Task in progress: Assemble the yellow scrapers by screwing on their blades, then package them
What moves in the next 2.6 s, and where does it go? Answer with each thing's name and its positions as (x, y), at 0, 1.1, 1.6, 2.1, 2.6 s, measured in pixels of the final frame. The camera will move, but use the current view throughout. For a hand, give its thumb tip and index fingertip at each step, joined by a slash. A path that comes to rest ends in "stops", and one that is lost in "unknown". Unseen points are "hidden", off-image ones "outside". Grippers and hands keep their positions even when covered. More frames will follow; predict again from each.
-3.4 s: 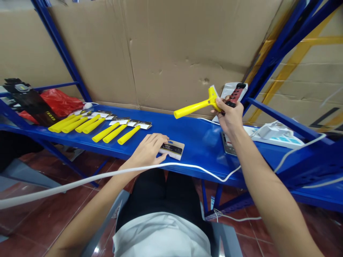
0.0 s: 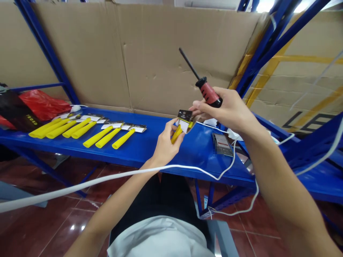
yellow scraper: (178, 131) (171, 142) (167, 145) (167, 146) (162, 149)
red and black screwdriver: hidden (198, 97) (199, 93) (184, 100) (176, 100)
black and white packaging card: (185, 121) (173, 123) (170, 121) (173, 121) (169, 125)
left hand: (186, 134)/(179, 121) (180, 134)/(176, 130) (173, 128)/(173, 132) (172, 128)/(171, 136) (167, 133)/(171, 142)

